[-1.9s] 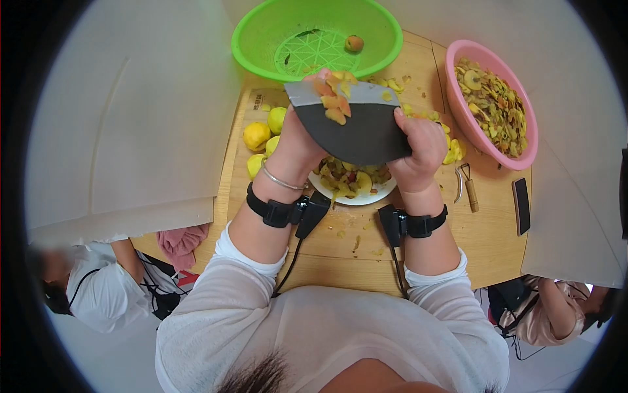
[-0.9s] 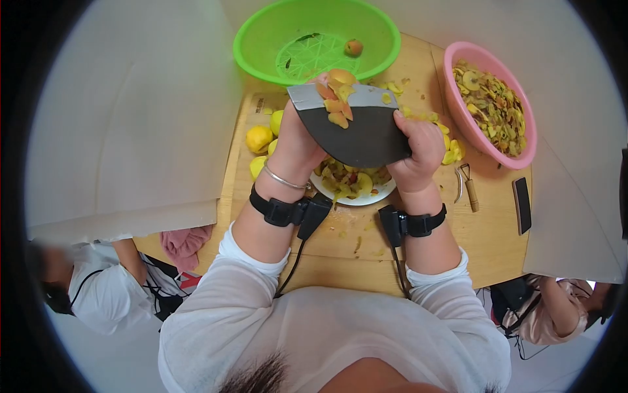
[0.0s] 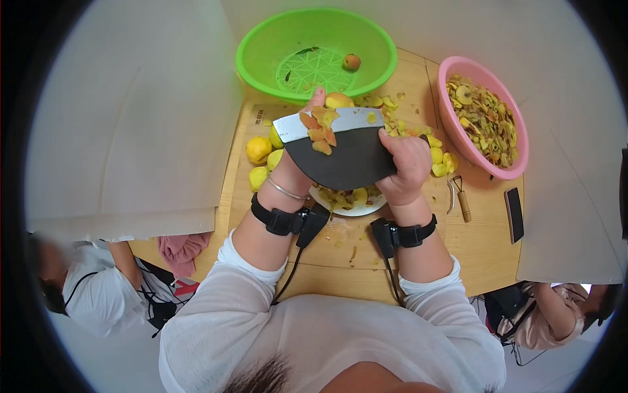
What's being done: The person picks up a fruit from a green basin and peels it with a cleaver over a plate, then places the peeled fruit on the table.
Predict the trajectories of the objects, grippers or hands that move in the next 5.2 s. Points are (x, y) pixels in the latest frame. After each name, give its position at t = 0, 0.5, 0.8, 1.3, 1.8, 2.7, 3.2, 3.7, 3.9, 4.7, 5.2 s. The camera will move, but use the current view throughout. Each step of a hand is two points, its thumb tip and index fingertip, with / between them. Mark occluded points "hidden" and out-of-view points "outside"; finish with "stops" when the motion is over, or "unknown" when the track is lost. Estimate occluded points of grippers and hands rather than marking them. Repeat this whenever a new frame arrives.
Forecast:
black cleaver with curved blade: (341, 148) (342, 149) (349, 145) (357, 136) (354, 139) (342, 150) (348, 145) (383, 113) (364, 134) (336, 153) (336, 153)
left hand: (311, 94)/(343, 99) (304, 112)/(326, 87) (312, 97)/(336, 97) (311, 85)/(337, 100) (306, 84)/(337, 101) (313, 90)/(333, 104) (306, 89)/(326, 91) (313, 86)/(339, 100) (308, 84)/(336, 100) (312, 85)/(339, 110) (313, 85)/(340, 111)
right hand: (366, 152)/(380, 134) (364, 153)/(379, 135) (373, 149)/(383, 134) (382, 143)/(388, 131) (382, 143)/(392, 131) (371, 151)/(383, 135) (377, 144)/(385, 137) (391, 142)/(395, 128) (384, 143)/(393, 127) (363, 159)/(378, 135) (364, 159)/(377, 135)

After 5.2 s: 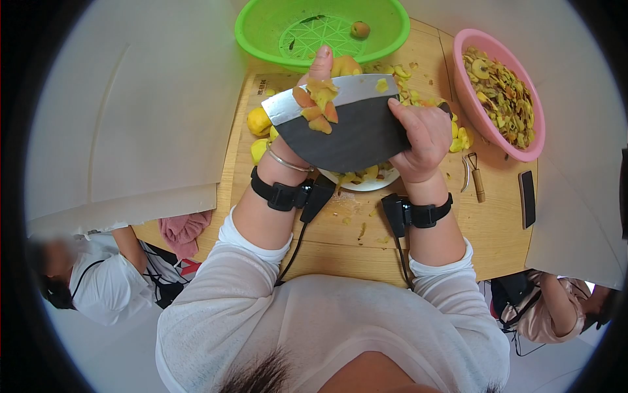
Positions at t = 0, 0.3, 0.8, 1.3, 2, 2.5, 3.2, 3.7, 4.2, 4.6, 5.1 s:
black cleaver with curved blade: (343, 123) (350, 115) (358, 110) (378, 87) (355, 115) (357, 117) (372, 101) (370, 108) (351, 122) (353, 120) (361, 112)
yellow-fleshed peach: (344, 74) (343, 73) (337, 71) (337, 76) (342, 72) (342, 72) (335, 73) (331, 73) (338, 75) stops
left hand: (316, 48)/(348, 76) (320, 49)/(341, 70) (308, 59)/(331, 57) (318, 52)/(347, 61) (313, 56)/(335, 56) (324, 57)/(342, 59) (321, 54)/(342, 58) (304, 48)/(341, 65) (315, 49)/(334, 67) (321, 56)/(339, 68) (308, 54)/(331, 61)
right hand: (375, 129)/(390, 103) (390, 120)/(397, 101) (391, 111)/(399, 103) (408, 111)/(409, 97) (386, 117)/(397, 104) (385, 119)/(397, 104) (399, 113)/(406, 100) (397, 114)/(408, 101) (382, 122)/(396, 105) (384, 121)/(397, 104) (394, 113)/(402, 104)

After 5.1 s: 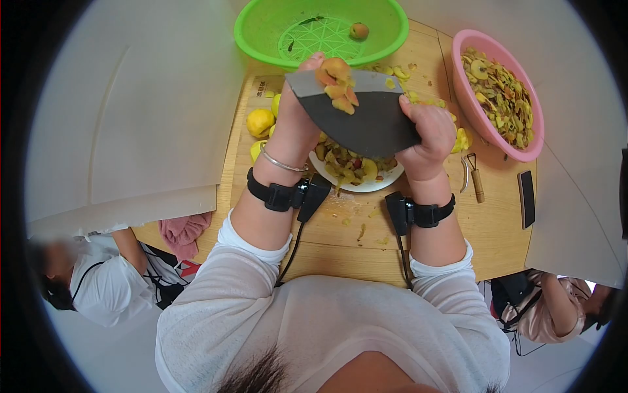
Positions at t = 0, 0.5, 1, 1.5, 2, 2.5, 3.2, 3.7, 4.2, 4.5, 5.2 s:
black cleaver with curved blade: (360, 113) (363, 116) (360, 120) (361, 118) (368, 110) (382, 97) (357, 121) (373, 109) (356, 121) (356, 123) (364, 116)
left hand: (307, 56)/(330, 62) (316, 57)/(334, 61) (318, 60)/(333, 61) (324, 61)/(336, 62) (316, 58)/(338, 61) (314, 52)/(342, 61) (315, 58)/(334, 63) (308, 48)/(339, 55) (324, 74)/(341, 65) (318, 66)/(335, 63) (311, 54)/(333, 58)

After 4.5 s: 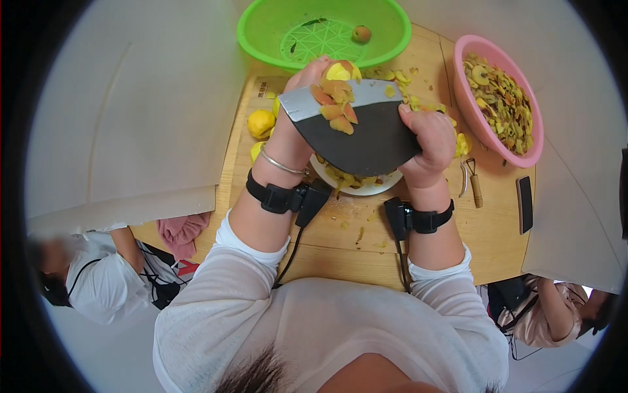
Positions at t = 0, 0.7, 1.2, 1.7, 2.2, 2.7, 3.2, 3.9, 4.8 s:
black cleaver with curved blade: (357, 127) (366, 120) (393, 98) (363, 124) (387, 92) (405, 92) (419, 140) (427, 148) (488, 66)
yellow-fleshed peach: (342, 78) (340, 82) (340, 85) (342, 86) (341, 91) (306, 68) (388, 160) (386, 154) (339, 87)
left hand: (321, 68)/(338, 66) (315, 57)/(337, 61) (321, 58)/(342, 68) (328, 62)/(344, 68) (323, 62)/(342, 64) (285, 45)/(318, 51) (402, 193)/(400, 160) (405, 190)/(398, 150) (339, 56)/(355, 79)
right hand: (390, 125)/(401, 110) (393, 121)/(403, 112) (405, 110)/(415, 101) (387, 126)/(399, 112) (403, 117)/(408, 105) (437, 116)/(438, 101) (450, 149)/(442, 135) (464, 162)/(458, 147) (462, 104)/(469, 97)

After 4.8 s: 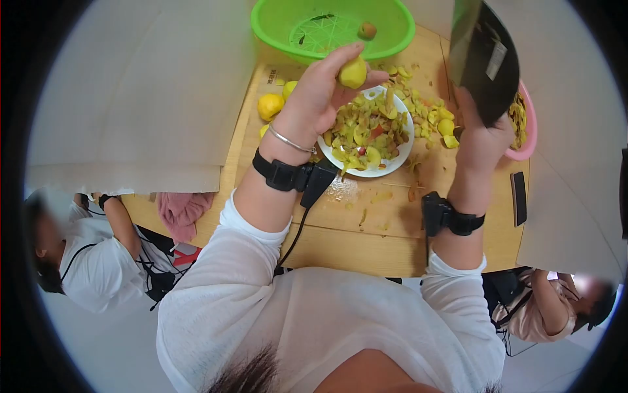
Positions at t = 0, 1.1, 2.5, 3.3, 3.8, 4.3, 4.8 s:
black cleaver with curved blade: (485, 61) (379, 73) (361, 97) (356, 103) (348, 109) (352, 105) (379, 80)
yellow-fleshed peach: (352, 72) (340, 63) (343, 69) (339, 63) (346, 68) stops
left hand: (354, 45)/(367, 66) (321, 36)/(349, 53) (327, 46)/(353, 56) (324, 54)/(344, 56) (338, 67)/(353, 60) (339, 65)/(350, 59) (332, 47)/(358, 61)
right hand: (461, 93)/(468, 87) (415, 97)/(416, 87) (395, 107)/(400, 99) (389, 108)/(397, 100) (384, 112)/(391, 100) (386, 109)/(394, 98) (405, 105)/(409, 96)

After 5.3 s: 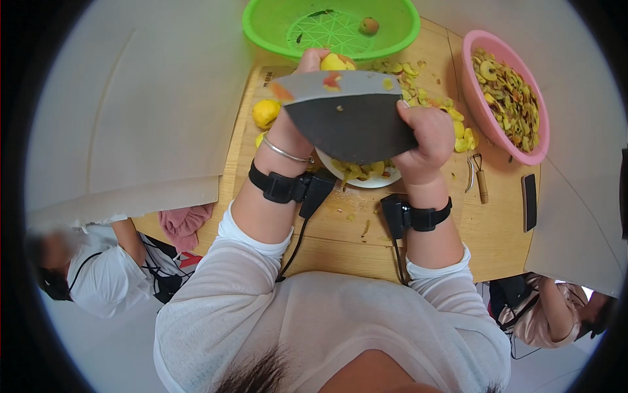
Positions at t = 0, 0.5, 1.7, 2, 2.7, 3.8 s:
black cleaver with curved blade: (352, 117) (349, 116) (342, 124) (344, 120) (401, 76) (345, 122)
left hand: (318, 58)/(335, 59) (332, 70)/(345, 65) (346, 78)/(344, 61) (342, 78)/(347, 61) (330, 46)/(354, 67) (342, 82)/(345, 60)
right hand: (391, 118)/(399, 107) (389, 120)/(394, 106) (387, 128)/(389, 111) (388, 121)/(392, 109) (415, 107)/(421, 98) (388, 121)/(392, 111)

